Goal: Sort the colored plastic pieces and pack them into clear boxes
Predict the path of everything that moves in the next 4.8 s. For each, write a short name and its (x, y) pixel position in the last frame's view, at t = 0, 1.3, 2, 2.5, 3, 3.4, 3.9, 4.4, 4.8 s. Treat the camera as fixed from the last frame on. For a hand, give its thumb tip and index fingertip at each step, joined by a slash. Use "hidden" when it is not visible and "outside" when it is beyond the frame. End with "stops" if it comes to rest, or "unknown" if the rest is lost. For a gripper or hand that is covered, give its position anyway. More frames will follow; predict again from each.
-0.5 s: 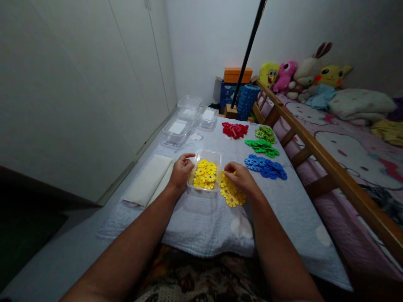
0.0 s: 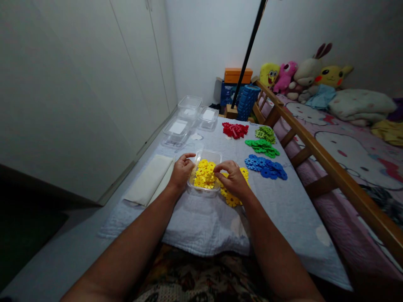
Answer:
yellow flower-shaped plastic piece: hidden (224, 178) (213, 174) hidden hidden hidden hidden hidden hidden
yellow flower-shaped plastic piece: hidden hidden hidden hidden (224, 175) (225, 175) (219, 166) (203, 175) hidden
right hand: (216, 174)/(214, 174) (224, 179)/(222, 178) (218, 173)/(217, 174) (220, 171)/(216, 171) (224, 178)/(224, 173) (226, 173)/(225, 172) (224, 165)/(224, 164) (207, 176)/(205, 175) (229, 167)/(226, 167)

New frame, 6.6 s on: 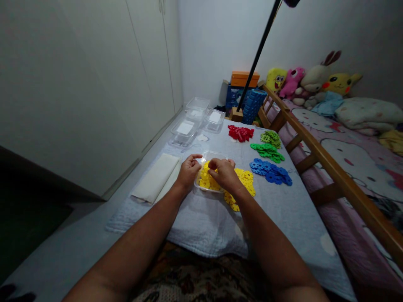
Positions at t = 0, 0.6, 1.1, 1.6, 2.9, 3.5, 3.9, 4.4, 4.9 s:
yellow flower-shaped plastic piece: hidden hidden (230, 178) (232, 169) hidden hidden hidden hidden hidden
right hand: (211, 171)/(208, 169) (236, 167)/(233, 165) (230, 178)/(228, 177) (235, 167)/(236, 168) (240, 164)/(237, 163) (241, 174)/(238, 171) stops

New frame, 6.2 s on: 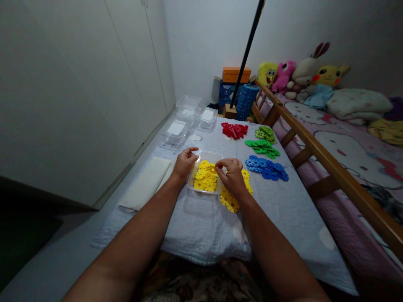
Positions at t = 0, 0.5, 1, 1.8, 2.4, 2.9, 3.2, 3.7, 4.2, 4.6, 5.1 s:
yellow flower-shaped plastic piece: hidden hidden hidden (232, 166) (209, 168) hidden hidden hidden hidden hidden hidden
yellow flower-shaped plastic piece: hidden hidden hidden hidden hidden hidden (230, 171) (229, 172) (226, 160) (214, 168) hidden
right hand: (217, 169)/(215, 169) (232, 162)/(228, 161) (233, 172)/(232, 170) (235, 165)/(236, 166) (215, 168)/(213, 167) (221, 165)/(215, 163) (233, 165)/(230, 163) (233, 170)/(231, 168) (232, 160)/(231, 161) (219, 170)/(218, 171) (232, 162)/(229, 162)

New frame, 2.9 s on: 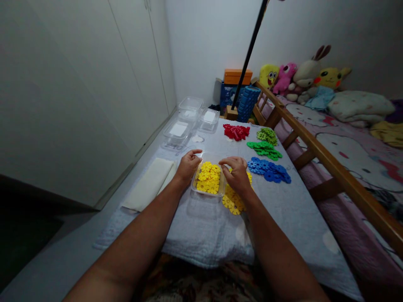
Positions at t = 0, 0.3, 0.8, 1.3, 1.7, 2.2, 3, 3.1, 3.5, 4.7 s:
yellow flower-shaped plastic piece: hidden (232, 172) (231, 173) (229, 161) (216, 170) hidden hidden hidden hidden hidden
right hand: (223, 166)/(218, 165) (235, 167)/(233, 165) (235, 171)/(233, 170) (235, 161)/(233, 163) (222, 172)/(220, 172) (234, 164)/(231, 163) (239, 173)/(237, 171) (239, 172)/(237, 172) (237, 167)/(236, 169) (223, 165)/(220, 162)

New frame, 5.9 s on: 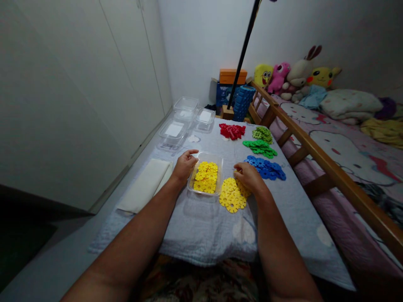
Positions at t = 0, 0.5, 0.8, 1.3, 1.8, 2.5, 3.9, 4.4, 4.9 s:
yellow flower-shaped plastic piece: hidden (236, 175) (234, 173) (214, 166) (205, 165) hidden hidden hidden hidden
yellow flower-shaped plastic piece: hidden hidden hidden hidden hidden (242, 178) (226, 167) (208, 164) hidden
right hand: (238, 173)/(234, 169) (238, 175)/(235, 172) (237, 172)/(233, 171) (219, 164)/(217, 165) (208, 161)/(207, 163) (242, 172)/(240, 171) (231, 164)/(232, 164) (211, 163)/(210, 163) (234, 164)/(232, 163)

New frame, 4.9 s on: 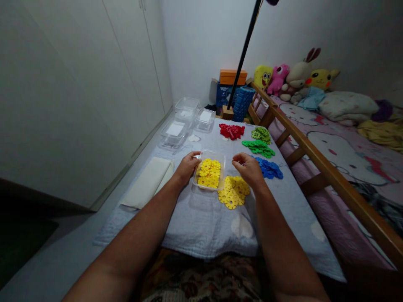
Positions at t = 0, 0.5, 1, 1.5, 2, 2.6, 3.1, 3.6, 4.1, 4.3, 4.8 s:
yellow flower-shaped plastic piece: hidden hidden (239, 181) (240, 181) (233, 168) (207, 166) hidden hidden hidden hidden hidden
yellow flower-shaped plastic piece: hidden hidden hidden hidden hidden hidden hidden (236, 179) (233, 177) (234, 176) (222, 167)
right hand: (233, 163)/(231, 162) (243, 187)/(240, 180) (239, 178)/(238, 173) (241, 181)/(242, 181) (236, 168)/(237, 166) (211, 171)/(208, 169) (235, 166)/(233, 166) (238, 181)/(236, 178) (236, 180)/(235, 177) (236, 176)/(237, 176) (227, 167)/(227, 167)

